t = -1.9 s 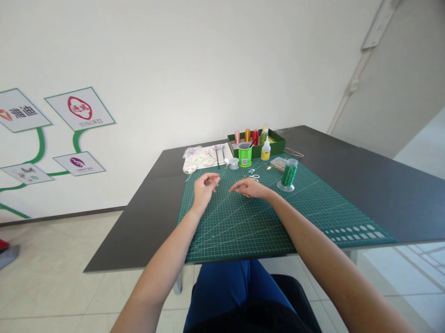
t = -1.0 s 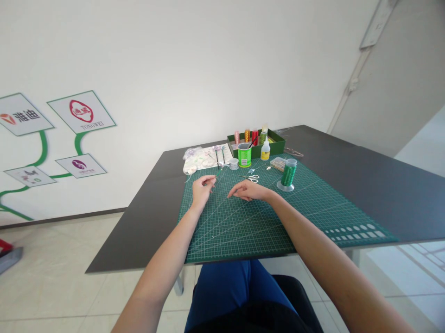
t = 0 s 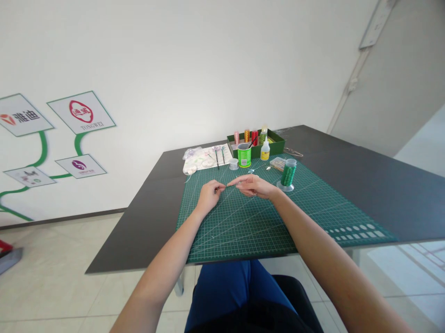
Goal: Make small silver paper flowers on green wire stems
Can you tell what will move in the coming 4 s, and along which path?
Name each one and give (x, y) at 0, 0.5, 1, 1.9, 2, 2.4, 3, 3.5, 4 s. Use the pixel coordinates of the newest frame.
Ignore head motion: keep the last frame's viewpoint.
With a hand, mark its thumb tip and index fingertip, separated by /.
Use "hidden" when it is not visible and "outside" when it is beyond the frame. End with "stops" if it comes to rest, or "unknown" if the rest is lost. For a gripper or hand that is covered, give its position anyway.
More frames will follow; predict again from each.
silver paper flower on green wire stem: (233, 185) (241, 189) (244, 193) (252, 193) (252, 192) (250, 187) (243, 178) stops
left hand: (222, 189)/(227, 189) (227, 192)/(232, 192) (229, 195)/(234, 197) (237, 197)/(237, 196) (237, 196)/(236, 195) (236, 193)/(234, 189) (231, 188)/(232, 185) stops

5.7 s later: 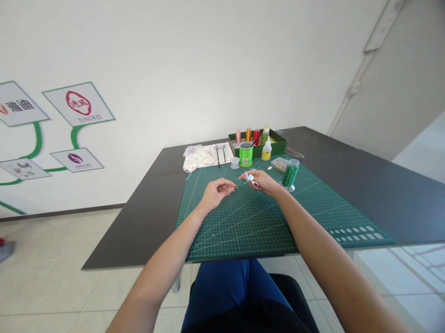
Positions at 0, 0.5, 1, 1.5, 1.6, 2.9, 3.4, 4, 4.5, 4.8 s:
silver paper flower on green wire stem: (248, 180) (234, 167) (233, 167) (234, 167) (234, 167) (235, 169) (235, 169) (234, 174) (233, 182) (236, 181)
left hand: (235, 189)/(235, 188) (227, 182)/(226, 178) (224, 180)/(222, 175) (225, 181)/(225, 177) (226, 181)/(226, 178) (226, 182)/(227, 179) (226, 182)/(226, 179) (221, 184)/(226, 183) (223, 187)/(228, 187) (223, 187)/(229, 187)
right hand: (242, 179)/(240, 180) (247, 180)/(244, 179) (255, 176)/(252, 177) (246, 173)/(243, 167) (241, 177)/(238, 168) (231, 186)/(226, 185) (231, 187)/(225, 185) (231, 188)/(224, 188) (232, 184)/(227, 186) (236, 182)/(229, 184)

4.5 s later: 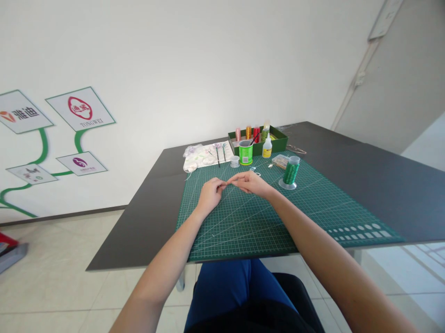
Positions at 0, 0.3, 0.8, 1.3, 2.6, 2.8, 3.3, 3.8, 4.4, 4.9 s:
silver paper flower on green wire stem: (233, 181) (236, 180) (242, 182) (246, 182) (245, 178) (241, 174) (237, 170) (236, 168) (233, 167) (231, 167)
left hand: (223, 186)/(228, 187) (223, 186)/(229, 187) (227, 187)/(232, 187) (230, 187)/(234, 185) (234, 188)/(234, 188) (232, 185)/(232, 184) (230, 184)/(229, 183) (230, 184)/(229, 181) (229, 184)/(229, 180) (226, 181)/(226, 178)
right hand: (231, 184)/(227, 185) (235, 181)/(229, 183) (239, 177)/(231, 174) (244, 173)/(235, 171) (238, 179)/(232, 179) (239, 177)/(236, 177) (258, 157)/(255, 156) (245, 166)/(252, 145) (246, 172)/(252, 159) (252, 173)/(256, 164)

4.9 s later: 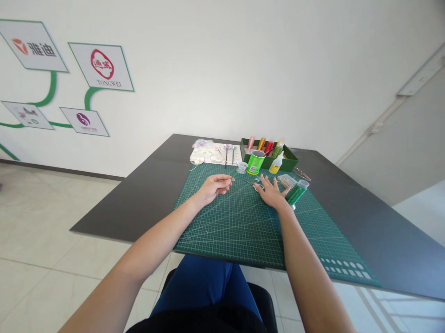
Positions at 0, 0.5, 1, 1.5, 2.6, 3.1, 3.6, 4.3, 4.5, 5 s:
silver paper flower on green wire stem: (241, 171) (240, 171) (240, 171) (241, 172) (242, 189) (245, 191) (248, 196) (254, 202) (255, 203) (255, 194)
left hand: (232, 183)/(233, 180) (233, 182)/(233, 180) (233, 184)/(233, 181) (230, 184)/(232, 182) (227, 190)/(233, 191) (228, 191)/(234, 193) (231, 195)/(236, 198) (237, 200)/(239, 202) (237, 200)/(240, 202) (237, 195)/(239, 195)
right hand: (255, 182)/(260, 176) (246, 181)/(246, 170) (236, 188)/(229, 181) (237, 191)/(229, 188) (244, 189)/(234, 185) (250, 181)/(242, 179) (255, 178)/(248, 175) stops

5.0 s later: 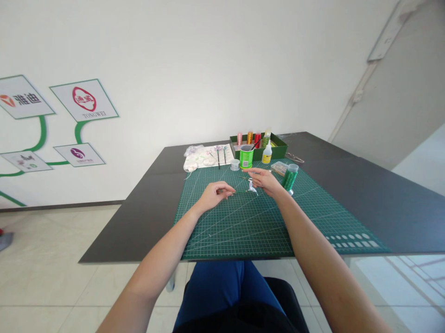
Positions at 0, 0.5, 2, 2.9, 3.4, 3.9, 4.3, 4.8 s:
silver paper flower on green wire stem: (250, 188) (243, 178) (234, 169) (235, 169) (236, 169) (237, 170) (236, 170) (233, 168)
left hand: (233, 193)/(235, 193) (230, 188)/(231, 186) (227, 183)/(224, 180) (227, 184)/(224, 179) (227, 184)/(225, 180) (228, 185)/(227, 181) (228, 184)/(226, 180) (226, 182)/(225, 177)
right hand: (247, 173)/(242, 172) (244, 177)/(239, 176) (240, 184)/(235, 185) (239, 186)/(235, 186) (239, 186)/(234, 186) (239, 186)/(234, 187) (239, 187)/(234, 187) (237, 189)/(234, 190)

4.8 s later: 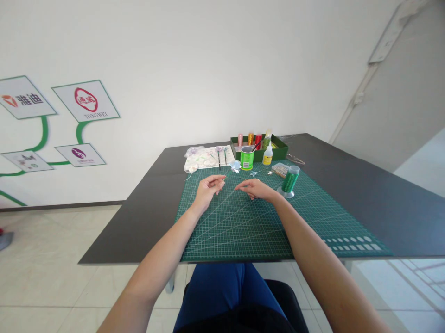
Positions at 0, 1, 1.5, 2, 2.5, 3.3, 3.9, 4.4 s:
silver paper flower on green wire stem: (234, 169) (226, 167) (231, 176) (240, 188) (244, 195) (246, 196) stops
left hand: (226, 183)/(225, 178) (217, 180)/(217, 176) (217, 184)/(220, 182) (223, 190)/(226, 188) (228, 195)/(232, 195) stops
right hand: (238, 190)/(234, 191) (238, 197)/(233, 201) (240, 198)/(234, 202) (244, 191)/(235, 191) (244, 186)/(233, 181) (246, 183)/(234, 175) stops

